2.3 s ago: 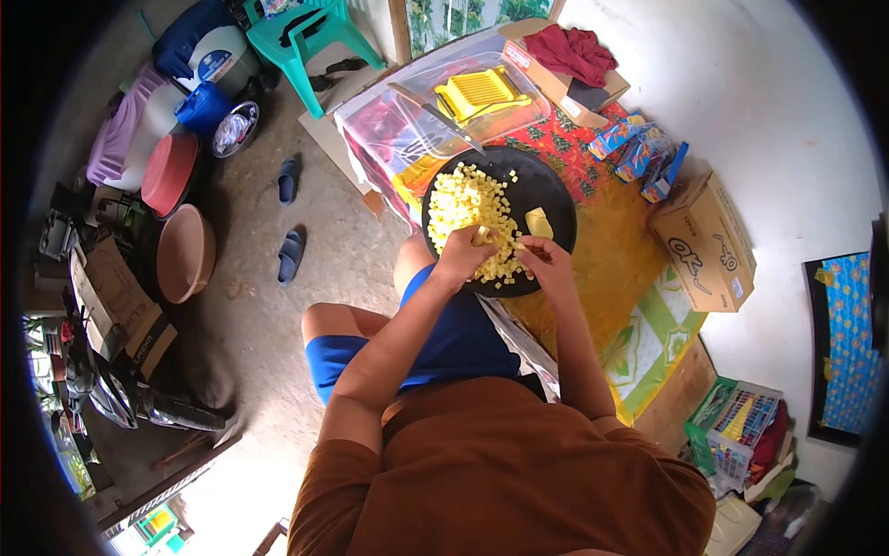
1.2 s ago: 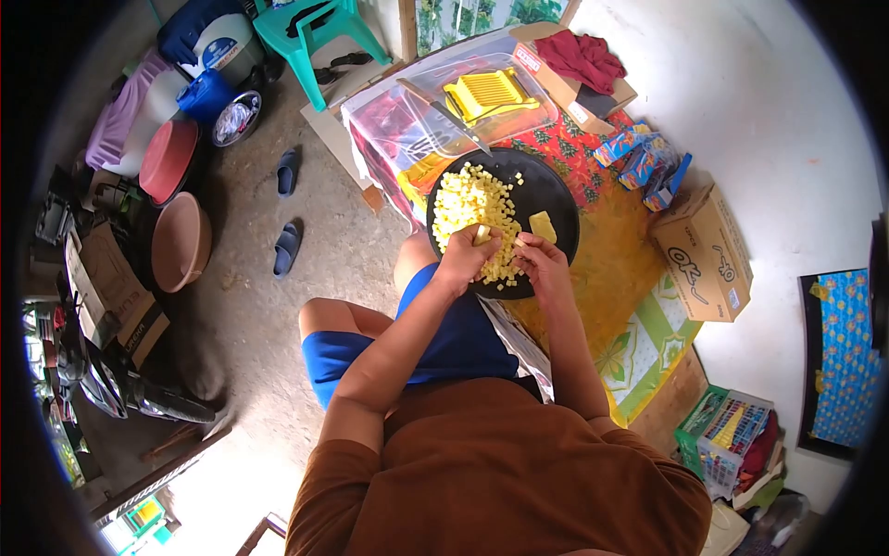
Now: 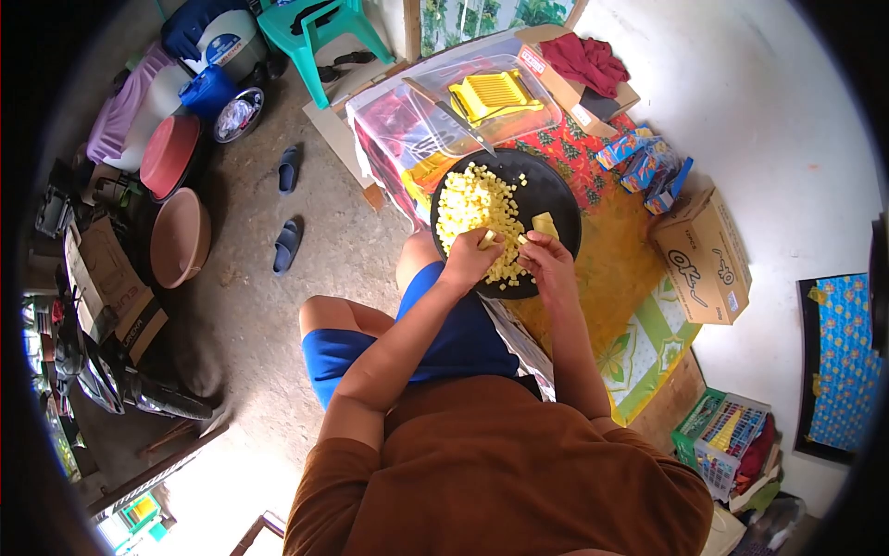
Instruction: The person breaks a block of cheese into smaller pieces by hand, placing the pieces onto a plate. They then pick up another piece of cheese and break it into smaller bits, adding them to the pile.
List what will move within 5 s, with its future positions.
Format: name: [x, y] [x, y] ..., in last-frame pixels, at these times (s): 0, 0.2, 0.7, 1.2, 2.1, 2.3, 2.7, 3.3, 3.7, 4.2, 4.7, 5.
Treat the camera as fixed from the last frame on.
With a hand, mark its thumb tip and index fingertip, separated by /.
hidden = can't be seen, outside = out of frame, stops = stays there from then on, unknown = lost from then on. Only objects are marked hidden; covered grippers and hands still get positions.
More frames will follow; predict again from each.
pale yellow cheese strip: [489, 238] [487, 237] [492, 237] [490, 238] [490, 239] [493, 238] [482, 235] [492, 236] [481, 235] [472, 242] [485, 252] [494, 256]
left hand: [502, 247]/[499, 241] [504, 241]/[502, 244] [507, 241]/[508, 245] [513, 238]/[506, 250] [511, 241]/[507, 245] [510, 239]/[507, 251] [498, 237]/[499, 241] [508, 238]/[505, 249] [498, 239]/[499, 239] [470, 234]/[484, 233] [481, 245]/[484, 243] [487, 248]/[490, 246]
right hand: [529, 245]/[530, 236] [526, 246]/[528, 236] [527, 247]/[526, 238] [524, 248]/[523, 240] [523, 249]/[523, 241] [523, 249]/[523, 240] [527, 246]/[524, 237] [527, 244]/[524, 237] [527, 246]/[524, 235] [512, 251]/[513, 237] [493, 257]/[492, 241] [501, 256]/[500, 240]

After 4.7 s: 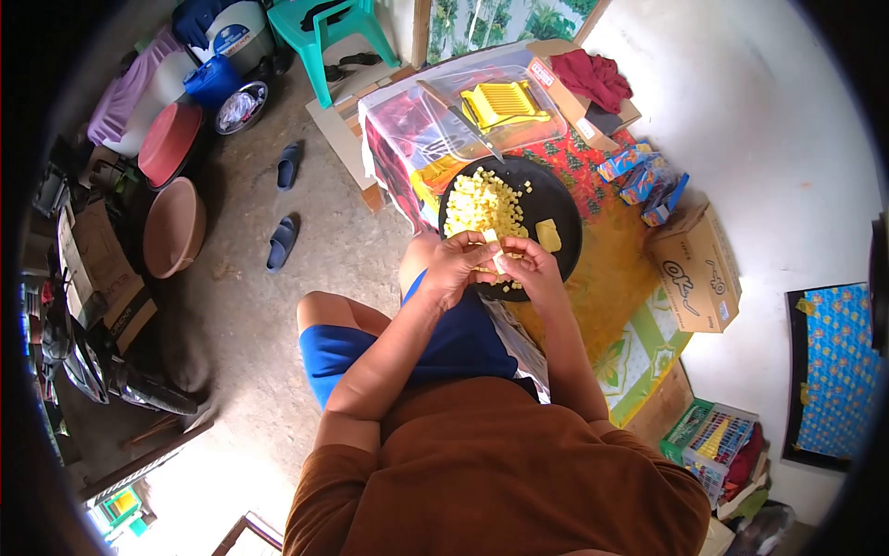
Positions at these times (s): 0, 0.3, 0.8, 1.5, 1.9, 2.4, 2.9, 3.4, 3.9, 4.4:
pale yellow cheese strip: [496, 252] [505, 256] [516, 268] [520, 266] [526, 255] [521, 250] [526, 248] [519, 243] [525, 249] [527, 248]
left hand: [494, 244]/[495, 243] [500, 248]/[501, 246] [512, 257]/[516, 255] [520, 242]/[525, 248] [519, 238]/[528, 245] [516, 249]/[520, 240] [510, 244]/[516, 236] [515, 249]/[518, 243] [511, 235]/[516, 245] [511, 236]/[519, 248]
right hand: [504, 257]/[503, 242] [512, 256]/[511, 241] [523, 255]/[515, 242] [529, 251]/[525, 239] [537, 245]/[530, 236] [525, 256]/[529, 227] [536, 248]/[536, 225] [521, 254]/[521, 243] [523, 253]/[525, 243] [527, 252]/[530, 245]

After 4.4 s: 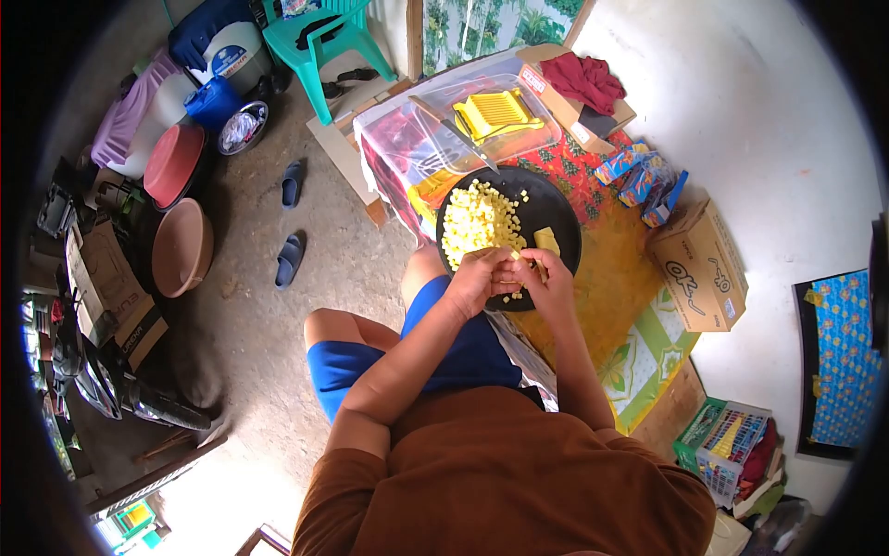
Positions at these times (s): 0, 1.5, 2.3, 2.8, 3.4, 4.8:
pale yellow cheese strip: [522, 259] [534, 255] [532, 258] [538, 273] [525, 257] [530, 269]
left hand: [506, 247]/[514, 259] [516, 253]/[516, 251] [522, 246]/[521, 254] [506, 255]/[504, 246] [493, 258]/[493, 258] [513, 257]/[512, 271]
right hand: [522, 263]/[525, 255] [536, 254]/[537, 250] [531, 256]/[531, 249] [539, 256]/[533, 252] [522, 259]/[521, 251] [525, 267]/[522, 249]

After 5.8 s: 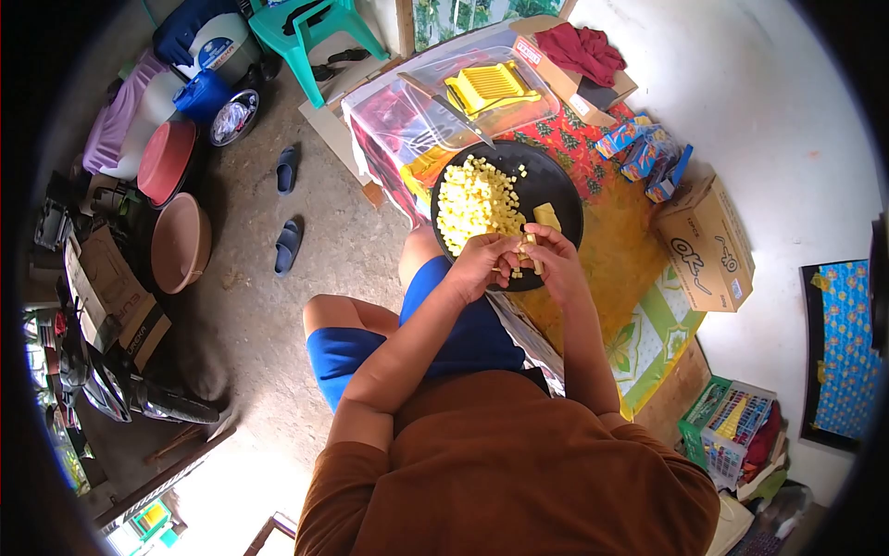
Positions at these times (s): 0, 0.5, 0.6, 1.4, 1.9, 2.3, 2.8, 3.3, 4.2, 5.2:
left hand: [516, 238]/[516, 250] [511, 251]/[508, 243] [511, 249]/[508, 242] [521, 247]/[526, 244] [513, 247]/[515, 236] [515, 242]/[516, 236] [524, 244]/[524, 241] [516, 237]/[521, 235] [500, 244]/[500, 237] [519, 256]/[521, 250]

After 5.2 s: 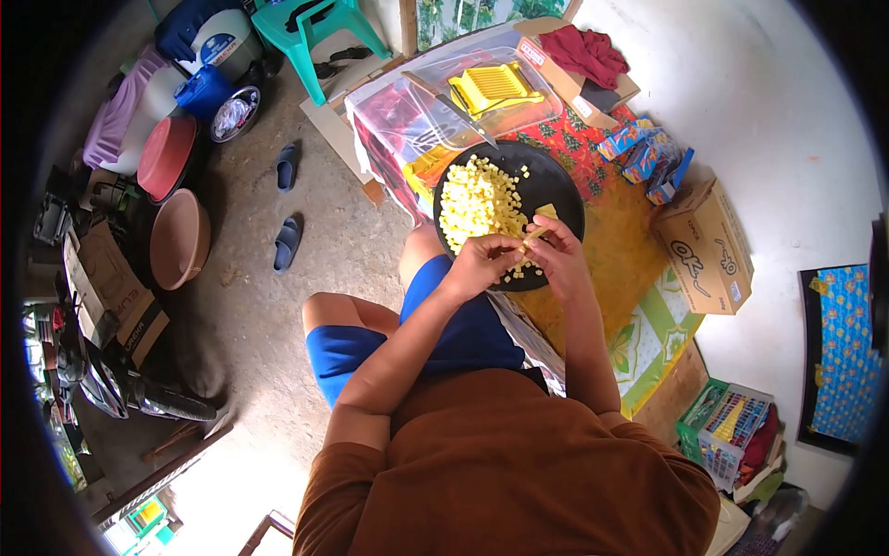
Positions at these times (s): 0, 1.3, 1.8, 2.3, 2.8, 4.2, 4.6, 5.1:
left hand: [522, 256]/[523, 251] [510, 246]/[505, 240] [523, 247]/[522, 242] [511, 245]/[507, 243] [519, 242]/[518, 240] [506, 241]/[505, 240] [519, 237]/[520, 241] [507, 242]/[507, 236]
right hand: [535, 242]/[537, 219] [534, 240]/[536, 228] [534, 242]/[534, 226] [534, 243]/[535, 232] stops

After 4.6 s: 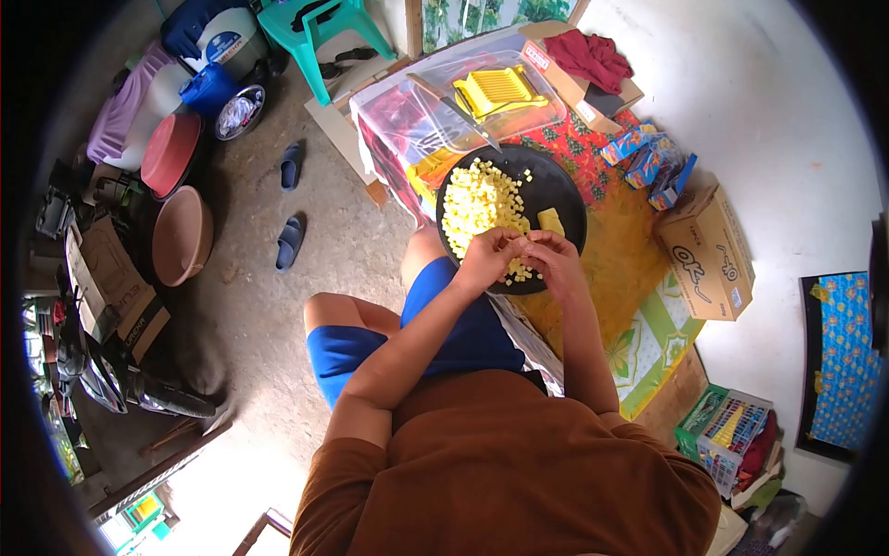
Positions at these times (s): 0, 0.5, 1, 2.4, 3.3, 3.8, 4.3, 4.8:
yellow cheese block: [550, 222] [550, 222] [550, 222] [549, 224] [452, 222] [360, 251] [345, 274] [350, 274]
left hand: [521, 241]/[522, 245] [509, 245]/[509, 240] [519, 242]/[522, 245] [493, 263]/[500, 266] [435, 232]/[429, 197] [351, 259]/[359, 220] [327, 268]/[343, 234] [337, 270]/[344, 235]
right hand: [531, 244]/[531, 236] [535, 244]/[533, 237] [534, 246]/[532, 235] [549, 228]/[563, 209] [464, 239]/[468, 190] [366, 278]/[368, 227] [352, 285]/[353, 240] [355, 286]/[357, 244]

